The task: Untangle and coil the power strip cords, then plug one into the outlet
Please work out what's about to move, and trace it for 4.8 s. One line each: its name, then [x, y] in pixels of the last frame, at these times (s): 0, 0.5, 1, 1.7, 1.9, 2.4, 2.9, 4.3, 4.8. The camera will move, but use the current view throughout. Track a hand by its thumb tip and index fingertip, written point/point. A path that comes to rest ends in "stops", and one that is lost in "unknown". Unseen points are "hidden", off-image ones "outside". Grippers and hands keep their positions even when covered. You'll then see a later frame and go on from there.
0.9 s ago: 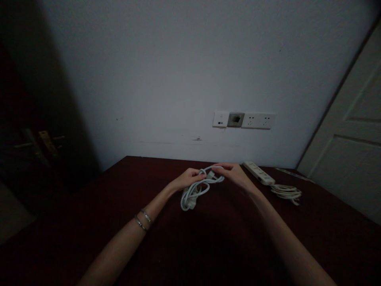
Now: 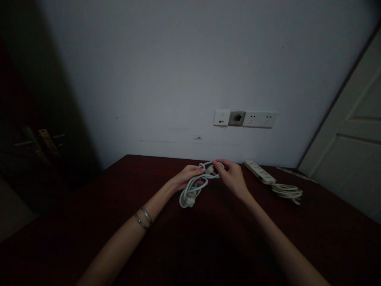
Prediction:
left hand: [206, 171]/[208, 174] [209, 177]/[210, 175] [211, 180]/[210, 178] [211, 182]/[211, 181] [213, 182]/[212, 180] [210, 181]/[206, 175] [210, 179]/[205, 175] [202, 175]/[204, 172] [204, 171]/[204, 174]
right hand: [215, 162]/[212, 164] [214, 162]/[210, 163] [214, 162]/[211, 162] [214, 161]/[212, 164] [215, 161]/[213, 164] [215, 160]/[212, 163] [216, 161]/[212, 160] [214, 165]/[210, 162] [214, 171]/[209, 170]

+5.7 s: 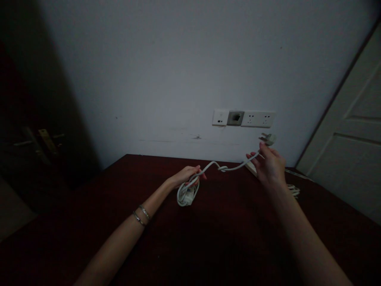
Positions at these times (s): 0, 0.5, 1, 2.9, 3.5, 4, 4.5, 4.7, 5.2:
white power strip with blue sockets and cord: [189, 190] [187, 191] [189, 190] [183, 170] [188, 180] [187, 182] [187, 182] [188, 183] [189, 184]
left hand: [200, 167]/[205, 180] [199, 180]/[196, 191] [194, 173]/[186, 170] [179, 163]/[181, 163] [188, 175]/[188, 178] [187, 177]/[183, 182] [178, 178]/[180, 169] [180, 178]/[189, 166] [183, 176]/[190, 165]
right hand: [261, 143]/[264, 151] [285, 147]/[284, 147] [276, 148]/[278, 147] unknown

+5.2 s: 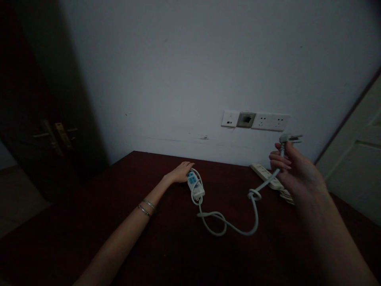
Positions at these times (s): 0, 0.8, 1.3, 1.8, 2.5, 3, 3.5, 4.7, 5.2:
left hand: [188, 176]/[196, 165] [194, 185]/[206, 183] [243, 207]/[247, 201] [224, 177]/[227, 179] [216, 165]/[216, 167] [212, 160]/[212, 150] [215, 170]/[215, 159] [218, 173]/[221, 160] [219, 177]/[222, 164]
right hand: [285, 146]/[280, 146] [310, 143]/[305, 143] [265, 145]/[262, 149] [252, 148]/[258, 148] [242, 158]/[240, 152] [232, 172]/[228, 175] [230, 168]/[222, 165] [232, 175]/[223, 174] [234, 176]/[228, 180]

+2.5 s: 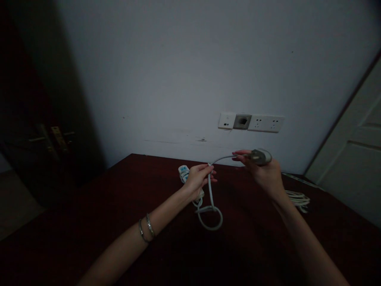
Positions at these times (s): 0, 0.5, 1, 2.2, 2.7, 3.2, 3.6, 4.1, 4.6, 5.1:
white power strip with blue sockets and cord: [192, 184] [194, 185] [195, 189] [196, 192] [196, 192] [195, 197] [196, 195] [195, 188] [196, 192] [197, 199]
left hand: [215, 167]/[214, 169] [210, 162]/[210, 152] [213, 172]/[213, 161] [216, 174]/[219, 162] [217, 179]/[220, 166] [222, 186]/[228, 174] [220, 180]/[223, 168] [210, 169]/[211, 157] [214, 179]/[218, 166] [223, 192]/[224, 179]
right hand: [240, 160]/[237, 154] [230, 174]/[226, 177] [228, 169]/[221, 167] [230, 176]/[221, 175] [232, 178]/[226, 182] [225, 180]/[227, 189] [229, 183]/[223, 186] [232, 175]/[229, 184] [231, 177]/[231, 186] [226, 182]/[228, 193]

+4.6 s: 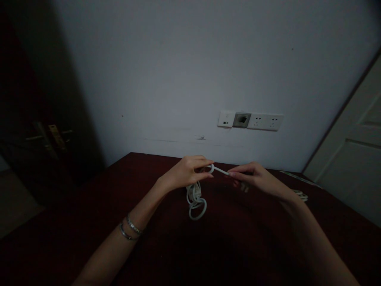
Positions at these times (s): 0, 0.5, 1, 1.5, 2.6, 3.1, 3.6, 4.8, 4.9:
left hand: [212, 177]/[217, 164] [222, 190]/[222, 177] [216, 179]/[216, 173] [217, 173]/[210, 182] [214, 172]/[209, 180] [210, 172]/[202, 178] [211, 170]/[202, 178] [201, 159]/[201, 166] [202, 164]/[204, 168]
right hand: [229, 174]/[229, 184] [224, 180]/[226, 190] [223, 175]/[222, 184] [223, 173]/[216, 173] [219, 178]/[218, 173] [222, 183]/[221, 179] [224, 181]/[225, 179] [215, 175]/[215, 166] [214, 176]/[215, 168]

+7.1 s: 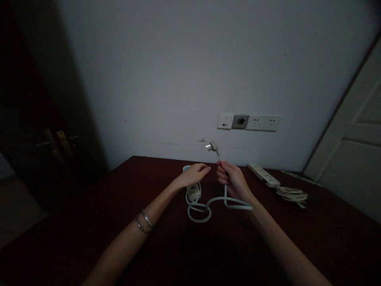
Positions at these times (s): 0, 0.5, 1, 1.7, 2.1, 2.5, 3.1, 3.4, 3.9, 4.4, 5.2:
left hand: [212, 168]/[213, 172] [223, 196]/[223, 211] [208, 198]/[205, 207] [211, 220]/[208, 230] [233, 262]/[224, 259] [238, 250]/[241, 245] [239, 227]/[255, 232] [237, 221]/[240, 234] [224, 206]/[221, 217] [249, 244]/[243, 252] [196, 209]/[199, 207]
right hand: [219, 162]/[218, 165] [227, 159]/[228, 162] [227, 156]/[229, 158] [248, 151]/[246, 153] [235, 149]/[232, 149] [240, 146]/[239, 147] [231, 145]/[236, 145] [226, 142]/[230, 141] [245, 141]/[250, 140] [228, 143]/[232, 141] [295, 133]/[313, 131]

